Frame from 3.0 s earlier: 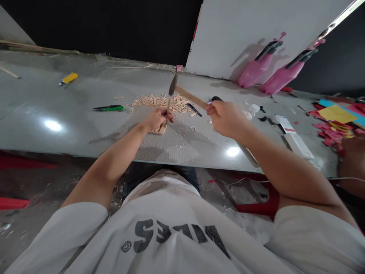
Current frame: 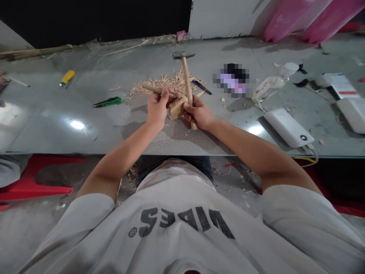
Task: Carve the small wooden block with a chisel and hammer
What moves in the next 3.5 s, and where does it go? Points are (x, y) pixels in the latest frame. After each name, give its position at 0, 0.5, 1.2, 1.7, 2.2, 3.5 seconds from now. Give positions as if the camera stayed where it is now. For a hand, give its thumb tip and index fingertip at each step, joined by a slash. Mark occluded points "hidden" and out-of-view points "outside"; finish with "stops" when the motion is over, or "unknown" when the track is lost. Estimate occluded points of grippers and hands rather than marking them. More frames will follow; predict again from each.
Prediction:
hammer with wooden handle: (187, 84) (188, 85) (182, 92) (200, 58) hidden (222, 67)
small wood-handled chisel: (160, 91) (158, 91) (157, 87) (185, 90) (191, 95) (177, 93)
small carved wooden block: (177, 108) (177, 108) (176, 110) (179, 104) (182, 105) (165, 111)
left hand: (171, 76)/(172, 91) (162, 79)/(168, 91) (166, 93)/(171, 96) (182, 102)/(179, 103) (189, 108)/(181, 107) (183, 101)/(173, 100)
right hand: (175, 102)/(187, 101) (177, 103)/(187, 101) (170, 109)/(180, 106) (174, 99)/(193, 88) unknown

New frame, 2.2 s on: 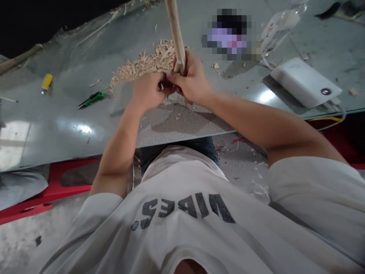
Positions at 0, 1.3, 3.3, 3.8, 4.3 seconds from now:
hammer with wooden handle: hidden (202, 19) (166, 68) (191, 31) (168, 51)
small wood-handled chisel: (176, 71) (160, 73) (138, 76) (138, 77) (133, 78)
small carved wooden block: (168, 86) (152, 97) (133, 100) (133, 100) (129, 101)
left hand: (177, 87)/(168, 89) (168, 80)/(158, 82) (142, 82)/(139, 85) (138, 88)/(138, 86) (142, 81)/(135, 86)

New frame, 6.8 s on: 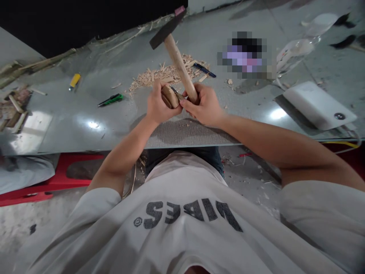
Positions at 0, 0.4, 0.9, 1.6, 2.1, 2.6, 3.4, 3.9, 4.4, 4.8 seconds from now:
hammer with wooden handle: (181, 67) (180, 65) (172, 82) (173, 79) (176, 75) (176, 72) (230, 32) (198, 55) (198, 61) (208, 47)
small wood-handled chisel: (184, 98) (187, 96) (184, 100) (184, 99) (185, 100) (185, 97) (217, 68) (200, 87) (200, 88) (205, 78)
small carved wooden block: (170, 97) (166, 94) (166, 96) (168, 97) (171, 97) (175, 99) (175, 110) (185, 123) (187, 123) (181, 113)
left hand: (186, 101)/(167, 89) (182, 98)/(166, 86) (180, 102)/(165, 84) (181, 103)/(167, 87) (186, 99)/(170, 91) (193, 104)/(175, 95) (184, 131)/(179, 99) (192, 135)/(195, 113) (197, 130)/(192, 114) (186, 123)/(191, 101)
right hand: (171, 103)/(185, 99) (177, 103)/(188, 94) (174, 110)/(189, 102) (174, 106)/(189, 100) (175, 104)/(188, 99) (173, 99)/(188, 97) (196, 66)/(208, 77) (176, 110)/(194, 93) (176, 105)/(194, 92) (182, 87)/(200, 80)

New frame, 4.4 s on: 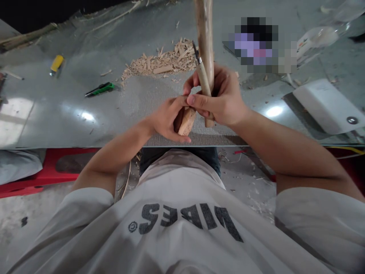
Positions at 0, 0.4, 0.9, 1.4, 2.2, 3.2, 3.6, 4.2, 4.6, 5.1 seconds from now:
hammer with wooden handle: (206, 42) (218, 27) (201, 39) (193, 52) (184, 62) (181, 67) (182, 66) (179, 63) (178, 64) (181, 60)
small wood-handled chisel: (204, 80) (209, 67) (200, 83) (196, 85) (191, 91) stops
small carved wooden block: (186, 120) (180, 108) (177, 108) (172, 109) stops
left hand: (197, 128)/(192, 110) (185, 119)/(191, 94) (175, 113)/(191, 118) (182, 107)/(178, 127) (181, 105)/(173, 126) (180, 103)/(171, 128) (174, 92)/(168, 121) (172, 90)/(169, 120) (181, 99)/(167, 121) (174, 107)/(175, 131)
right hand: (175, 100)/(197, 84) (183, 78)/(204, 70) (176, 102)/(193, 89) (173, 101)/(190, 96) (179, 109)/(187, 99) (178, 103)/(186, 101) (174, 98)/(185, 101) (171, 115)/(184, 101) (172, 116)/(184, 102) (176, 103)/(186, 99)

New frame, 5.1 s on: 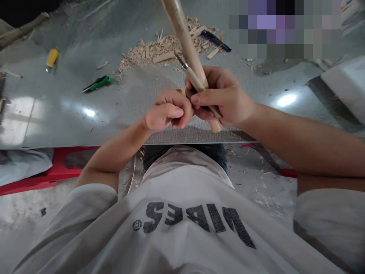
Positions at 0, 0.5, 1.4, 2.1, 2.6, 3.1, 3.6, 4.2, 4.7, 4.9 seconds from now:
hammer with wooden handle: (184, 38) (201, 10) (180, 27) (172, 43) outside outside outside outside outside outside
small wood-handled chisel: (196, 82) (202, 72) (189, 85) (186, 94) (206, 72) (206, 66) (212, 59) (186, 67) (176, 67) (185, 58)
left hand: (176, 100)/(178, 127) (186, 99)/(188, 102) (167, 64)/(172, 69) (161, 57)/(171, 81) (179, 93)/(189, 89) (181, 93)/(191, 90) (190, 96)/(192, 72) (176, 74)/(175, 70) (174, 51)/(179, 49) (184, 47)/(187, 46)
right hand: (178, 94)/(190, 90) (181, 81)/(197, 76) (184, 87)/(190, 91) (179, 103)/(185, 99) (191, 79)/(199, 81) (198, 56)/(204, 72) (210, 35)/(215, 53) (212, 20)/(230, 43) (201, 41)/(227, 42) (204, 26)/(228, 38)

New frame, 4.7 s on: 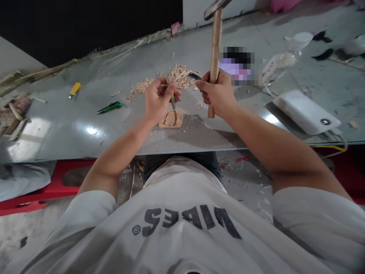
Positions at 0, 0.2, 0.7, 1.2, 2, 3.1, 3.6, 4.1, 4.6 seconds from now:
hammer with wooden handle: (216, 52) (218, 50) (203, 60) (204, 57) (215, 84) (216, 85) (215, 82) (230, 56) (231, 55)
small wood-handled chisel: (172, 97) (177, 91) (176, 97) (176, 97) (182, 97) stops
left hand: (169, 88)/(173, 85) (176, 86)/(179, 84) (176, 97)/(181, 93) (175, 96)/(177, 90) (187, 100)/(186, 96) (188, 97)/(188, 96) stops
right hand: (188, 81)/(206, 82) (189, 73)/(206, 79) (195, 63)/(198, 86) (199, 58)/(199, 85) (218, 94)/(232, 106) (225, 93)/(238, 102) (222, 94)/(235, 101) (225, 83)/(238, 95) (226, 82)/(238, 98)

